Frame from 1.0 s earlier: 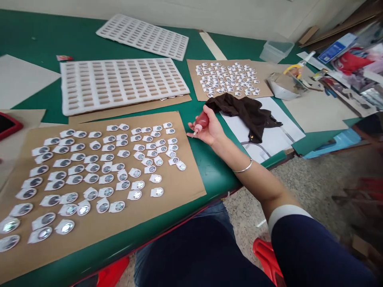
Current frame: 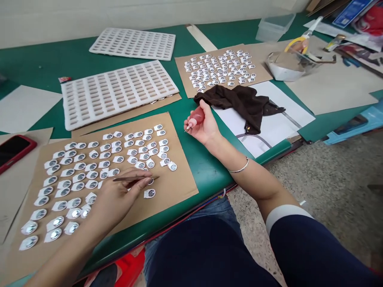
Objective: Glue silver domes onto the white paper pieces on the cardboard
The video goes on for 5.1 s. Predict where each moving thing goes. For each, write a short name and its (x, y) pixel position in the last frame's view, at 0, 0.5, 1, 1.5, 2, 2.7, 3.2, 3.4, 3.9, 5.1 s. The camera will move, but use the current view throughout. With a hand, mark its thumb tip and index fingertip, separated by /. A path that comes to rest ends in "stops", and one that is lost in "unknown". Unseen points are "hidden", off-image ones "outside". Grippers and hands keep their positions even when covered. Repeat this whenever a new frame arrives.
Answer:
red glue squeeze bottle: (196, 118) (195, 118) (194, 119) (180, 111) (183, 119) (181, 125) (172, 128) (162, 136) (169, 150) (167, 151)
metal tweezers: (136, 179) (151, 166) (147, 172) (151, 172) (146, 174) (146, 184) (159, 199) (167, 200) (169, 205) (167, 204)
left hand: (151, 179)/(151, 177) (162, 165)/(165, 161) (162, 168)/(165, 165) (162, 167)/(165, 164) (157, 170)/(162, 166) (157, 180)/(163, 175) (159, 189)/(167, 189) (159, 196)/(170, 194) (165, 195)/(174, 188) (164, 195)/(173, 187)
right hand: (201, 98)/(195, 114) (201, 97)/(193, 114) (199, 98)/(192, 115) (186, 84)/(178, 105) (186, 91)/(178, 113) (183, 100)/(174, 118) (161, 115)/(169, 126) (144, 138)/(161, 138) (153, 158)/(165, 151) (149, 159)/(164, 156)

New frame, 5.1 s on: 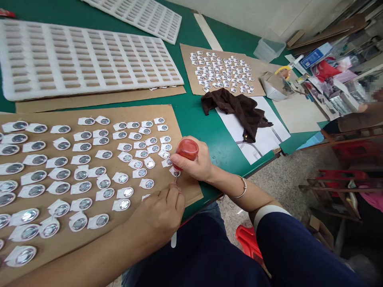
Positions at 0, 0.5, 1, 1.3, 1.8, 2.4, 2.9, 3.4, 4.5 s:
red glue squeeze bottle: (186, 152) (187, 151) (187, 150) (187, 150) (187, 149) (188, 147) (189, 147) (190, 146) (193, 157)
metal tweezers: (175, 212) (175, 212) (175, 212) (176, 211) (176, 211) (175, 211) (175, 210) (172, 207) (158, 166)
left hand: (171, 201)/(180, 192) (171, 199)/(180, 192) (171, 198)/(181, 193) (171, 198)/(182, 192) (171, 198)/(182, 192) (172, 197)/(182, 192) (171, 197)/(183, 191) (172, 195)/(183, 192) (175, 171)/(171, 177)
right hand: (167, 160)/(179, 157) (168, 159)/(180, 156) (169, 157)/(180, 153) (169, 159)/(179, 154) (169, 155)/(176, 150) (170, 154)/(176, 147) (172, 152)/(178, 147) (173, 152)/(178, 145) (175, 170)/(184, 158)

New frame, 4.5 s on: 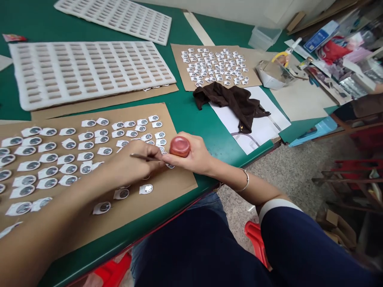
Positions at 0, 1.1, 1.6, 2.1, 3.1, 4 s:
red glue squeeze bottle: (180, 147) (186, 162) (187, 162) (189, 161) (191, 159) (192, 159)
right hand: (162, 159)/(171, 149) (170, 169)/(178, 159) (171, 169)/(179, 159) (174, 167)/(182, 159) (176, 164)/(184, 157) (176, 163)/(184, 158)

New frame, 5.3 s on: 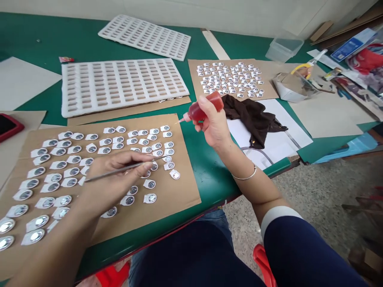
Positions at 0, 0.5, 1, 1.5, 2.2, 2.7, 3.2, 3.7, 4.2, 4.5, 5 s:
red glue squeeze bottle: (203, 108) (191, 102) (190, 114) (183, 119) (170, 130) (170, 131) (171, 130) (171, 130) (172, 129) stops
metal tweezers: (120, 170) (144, 156) (152, 164) (155, 166) (167, 176) stops
left hand: (151, 162)/(150, 157) (156, 153)/(155, 152) (160, 160)/(163, 156) (161, 162)/(167, 158) (166, 167)/(170, 169) (166, 168)/(171, 168) (165, 167)/(171, 169) stops
right hand: (199, 91)/(197, 105) (185, 88)/(187, 105) (183, 101)/(185, 113) (170, 115)/(178, 119) (155, 136)/(163, 133) (155, 137)/(163, 134) (155, 137)/(163, 134) (156, 135)/(165, 133) (156, 135)/(166, 133) (156, 134)/(167, 133) (158, 135)/(170, 131)

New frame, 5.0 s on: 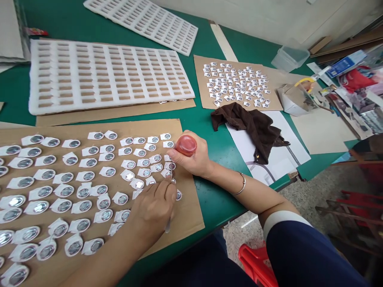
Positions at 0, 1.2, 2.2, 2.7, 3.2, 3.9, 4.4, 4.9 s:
red glue squeeze bottle: (185, 147) (188, 148) (187, 153) (206, 141) (204, 162) (195, 165) stops
metal tweezers: (170, 202) (167, 201) (160, 198) (150, 186) (150, 176) (150, 162) stops
left hand: (167, 192)/(173, 193) (167, 191)/(171, 198) (166, 189)/(171, 188) (165, 179)/(165, 180) unknown
right hand: (165, 154)/(178, 148) (168, 157)/(180, 149) (167, 164)/(179, 152) (190, 144)/(198, 131) (188, 167)/(196, 160) (178, 170)/(187, 165) stops

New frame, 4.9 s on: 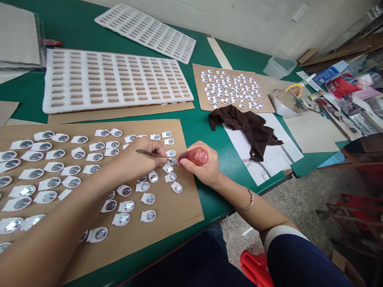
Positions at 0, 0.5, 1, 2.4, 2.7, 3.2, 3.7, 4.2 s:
red glue squeeze bottle: (194, 157) (196, 156) (196, 155) (196, 154) (196, 154) (207, 144) (221, 134) (225, 132)
metal tweezers: (153, 155) (153, 155) (153, 154) (153, 155) (153, 155) (153, 155) (112, 128) (125, 112)
left hand: (168, 160)/(163, 163) (167, 160)/(163, 162) (167, 160)/(163, 162) (168, 160)/(164, 162) (167, 160)/(163, 162) (168, 160)/(163, 163) (147, 128)/(136, 123) (145, 118)/(137, 116)
right hand: (180, 161)/(188, 157) (181, 159)/(189, 156) (182, 159)/(189, 156) (183, 157)/(189, 155) (183, 157)/(189, 155) (200, 140)/(201, 141) (232, 117)/(218, 130) (235, 118)/(223, 128)

